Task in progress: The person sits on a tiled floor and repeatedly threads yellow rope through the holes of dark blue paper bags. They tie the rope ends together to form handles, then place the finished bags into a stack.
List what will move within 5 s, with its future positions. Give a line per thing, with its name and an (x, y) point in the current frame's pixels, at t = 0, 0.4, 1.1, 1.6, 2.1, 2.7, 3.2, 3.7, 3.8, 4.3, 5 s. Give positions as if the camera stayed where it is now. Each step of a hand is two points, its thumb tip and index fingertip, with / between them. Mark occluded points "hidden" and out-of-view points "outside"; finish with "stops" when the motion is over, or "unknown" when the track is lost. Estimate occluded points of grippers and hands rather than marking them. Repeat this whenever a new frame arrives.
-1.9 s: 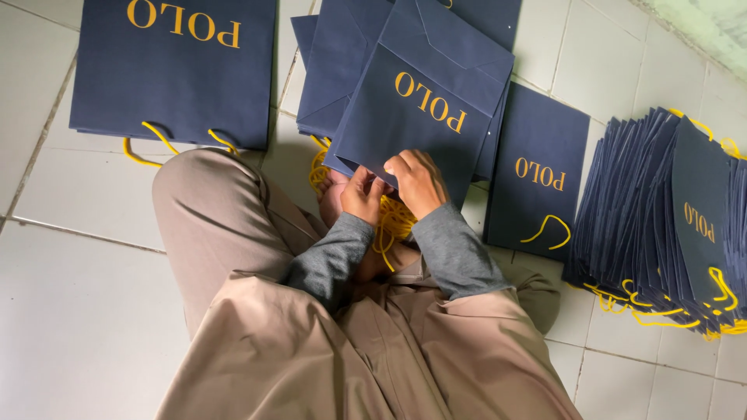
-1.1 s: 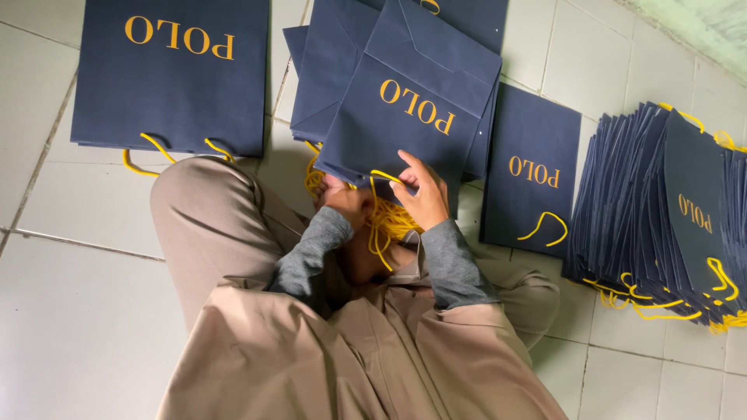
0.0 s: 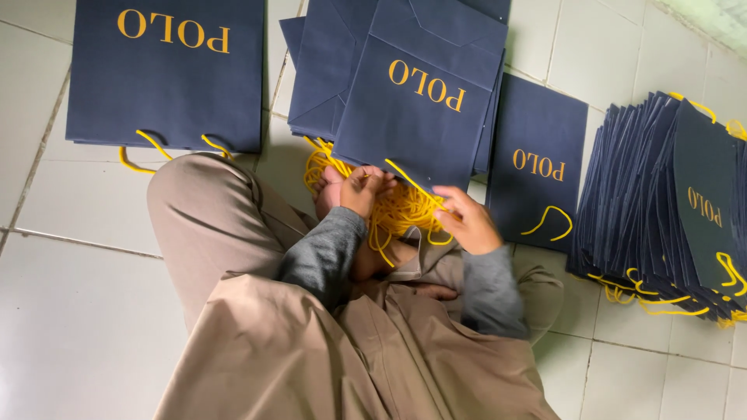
dark blue POLO paper bag: (423, 89) (428, 89) (428, 89) (427, 86) (412, 97) (401, 100) stops
yellow rope handle: (425, 191) (454, 196) (456, 164) (454, 178) (424, 149) (405, 161) (403, 162) (399, 159) (400, 160) (407, 151) (401, 152)
left hand: (381, 171)/(383, 171) (405, 187)/(406, 184) (427, 222)/(429, 216) (419, 183)/(418, 186) (389, 180)/(387, 182) (388, 189)/(388, 186) (388, 187)/(388, 182) (390, 196)/(386, 187) (390, 197)/(388, 187) (397, 194)/(393, 189) (396, 193)/(392, 185)
right hand: (438, 215)/(434, 191) (486, 212)/(479, 207) (484, 184)/(485, 172) (489, 200)/(494, 202) (434, 184)/(440, 172) (406, 189)/(406, 179) (407, 188)/(406, 183) (402, 189)/(405, 188) (399, 189)/(405, 187) (404, 189)/(400, 184) (401, 180)/(402, 175)

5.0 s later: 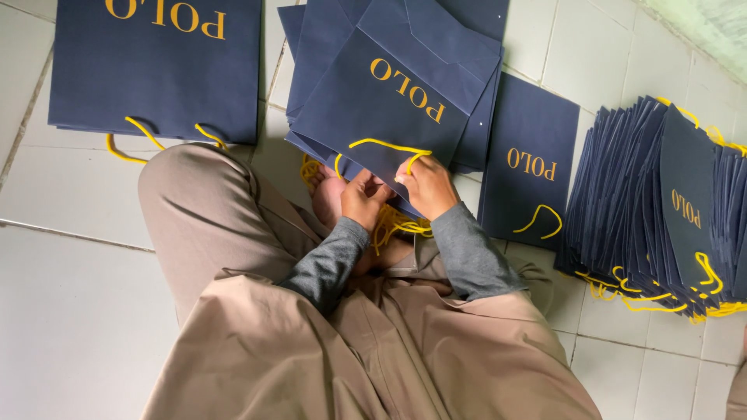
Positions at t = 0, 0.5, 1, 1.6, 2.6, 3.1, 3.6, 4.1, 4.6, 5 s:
dark blue POLO paper bag: (399, 91) (398, 91) (400, 92) (400, 88) (416, 70) (421, 74) stops
left hand: (393, 188)/(388, 180) (387, 187)/(382, 181) (389, 186)/(384, 181) (389, 186)/(385, 178) (412, 209)/(416, 203) (402, 193)/(407, 193) (400, 192)/(399, 188) (397, 189)/(396, 185) (396, 185)/(394, 185) (403, 190)/(398, 184)
right hand: (399, 175)/(399, 170) (397, 181)/(397, 171) (403, 192)/(403, 181) (406, 186)/(399, 178) (419, 189)/(418, 170) (411, 200)/(410, 196) (406, 195)/(406, 191) (405, 188)/(407, 181) stops

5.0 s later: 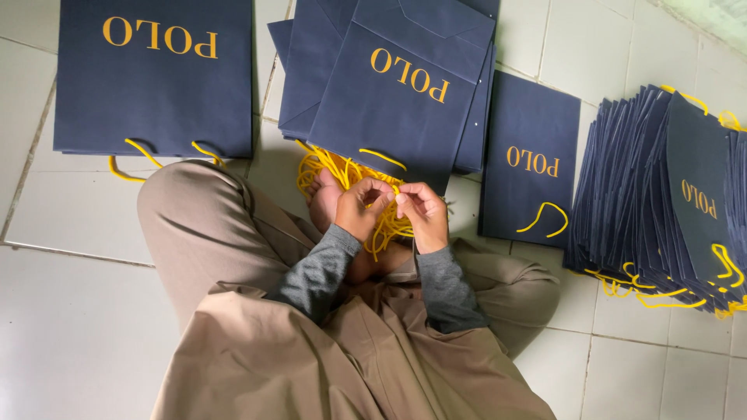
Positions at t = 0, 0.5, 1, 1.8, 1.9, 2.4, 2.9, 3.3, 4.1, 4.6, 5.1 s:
dark blue POLO paper bag: (404, 79) (404, 79) (404, 79) (404, 79) (404, 79) (404, 79) (404, 79) (404, 79) (405, 80) (398, 99) (402, 95)
yellow rope handle: (384, 156) (385, 157) (386, 157) (384, 157) (386, 156) (385, 156) (385, 157) (391, 154) (388, 166) (403, 138) (390, 132)
left hand: (395, 194)/(391, 189) (389, 189)/(389, 190) (388, 188)/(387, 189) (402, 205)/(394, 183) (401, 201)/(396, 194) (397, 205)/(396, 198) (348, 179)/(335, 154) (368, 174)/(362, 168) (362, 179)/(364, 173) (373, 184)/(372, 178) (372, 185)/(367, 179)
right hand: (400, 196)/(399, 189) (405, 194)/(397, 187) (399, 200)/(399, 188) (402, 199)/(400, 193) (404, 197)/(401, 193) (413, 191)/(414, 193) (424, 199)/(420, 191) (368, 205)/(375, 190) (406, 179)/(407, 174) (422, 152)/(418, 123) (400, 187)/(401, 182)

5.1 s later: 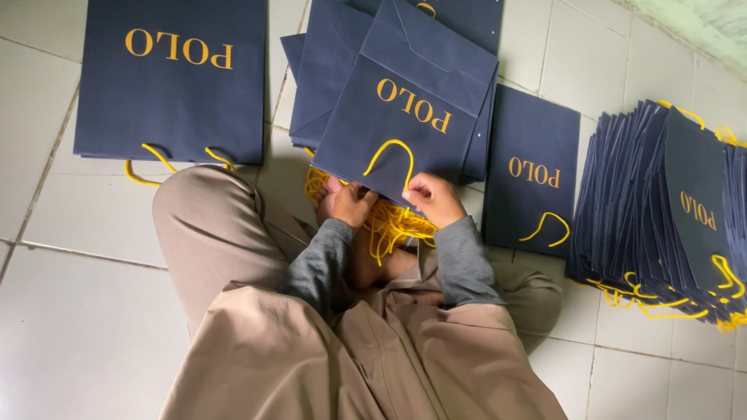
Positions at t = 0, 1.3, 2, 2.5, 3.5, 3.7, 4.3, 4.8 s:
dark blue POLO paper bag: (407, 105) (415, 77) stops
yellow rope handle: (394, 141) (409, 139) (409, 139) (409, 138) (410, 139) (410, 139) (412, 139) (415, 141)
left hand: (377, 192)/(371, 186) (382, 186)/(387, 187) (389, 191)/(384, 189) (387, 191)/(383, 189) (385, 190)/(384, 187) (387, 191)/(385, 187) (380, 187)/(378, 185) (396, 198)/(387, 182)
right hand: (405, 194)/(405, 189) (385, 200)/(384, 189) (395, 199)/(396, 192) (398, 182)/(398, 178) (394, 193)/(391, 187) (391, 191)/(391, 187) (394, 191)/(389, 184) (401, 195)/(394, 184)

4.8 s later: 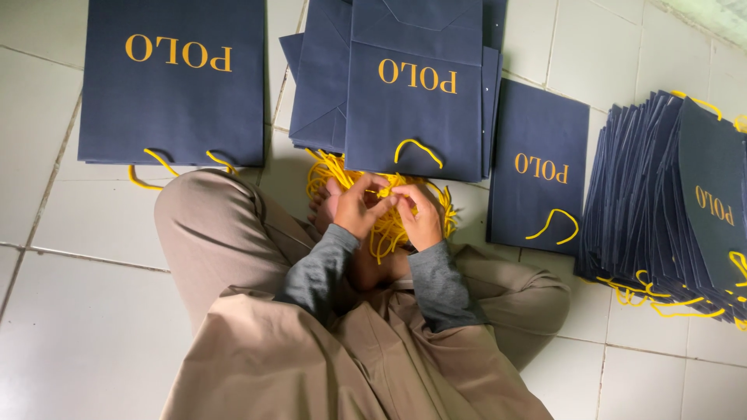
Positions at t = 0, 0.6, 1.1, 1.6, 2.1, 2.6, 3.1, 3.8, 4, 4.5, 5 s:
yellow rope handle: (414, 141) (417, 146) (444, 157) (417, 204) (417, 206) (421, 184) (427, 177) (426, 183) (430, 189) (431, 189) hidden
left hand: (396, 199)/(387, 183) (372, 198)/(369, 190) (365, 187)/(369, 180) (367, 173)/(383, 179) (381, 190)/(384, 156) (394, 171)/(392, 165) (385, 158)/(386, 157) (390, 166)/(389, 162) (393, 170)/(393, 164) (387, 172)/(383, 157) (437, 217)/(447, 210)
right hand: (401, 196)/(394, 185) (411, 193)/(423, 162) (457, 156)/(457, 144) (409, 189)/(411, 188) (427, 196)/(431, 186) (430, 180)/(441, 171) (417, 196)/(417, 200) (421, 195)/(426, 191) (426, 201)/(434, 191) (429, 208)/(429, 201) (458, 217)/(453, 211)

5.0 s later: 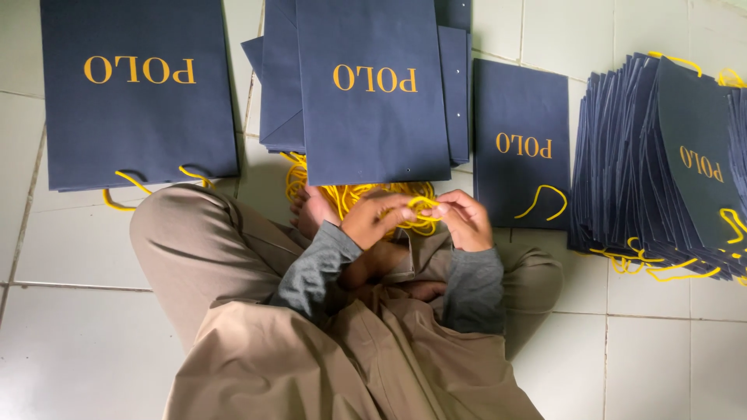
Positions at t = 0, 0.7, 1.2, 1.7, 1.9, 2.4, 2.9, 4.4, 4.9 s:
dark blue POLO paper bag: (373, 79) (373, 79) (373, 79) (368, 80) (367, 81) (361, 86) (358, 86) (358, 90) (354, 91)
yellow rope handle: (423, 210) (447, 207) (424, 195) (407, 184) (397, 173) (380, 170) (377, 168) (377, 171) (360, 170)
left hand: (416, 209)/(425, 200) (368, 200)/(368, 194) (382, 193)/(381, 189) (365, 184)/(364, 181) (362, 178)/(367, 183) (362, 179)/(366, 179) (361, 179)/(366, 178) (358, 185)/(362, 181) (359, 180)/(359, 179)
right hand: (438, 206)/(434, 200) (430, 213)/(434, 186) (402, 208)/(400, 199) (396, 184)/(395, 176) (380, 172)/(380, 163) (368, 170)/(362, 162) (365, 167)/(359, 161) (364, 171)/(363, 170) (362, 165)/(356, 170)

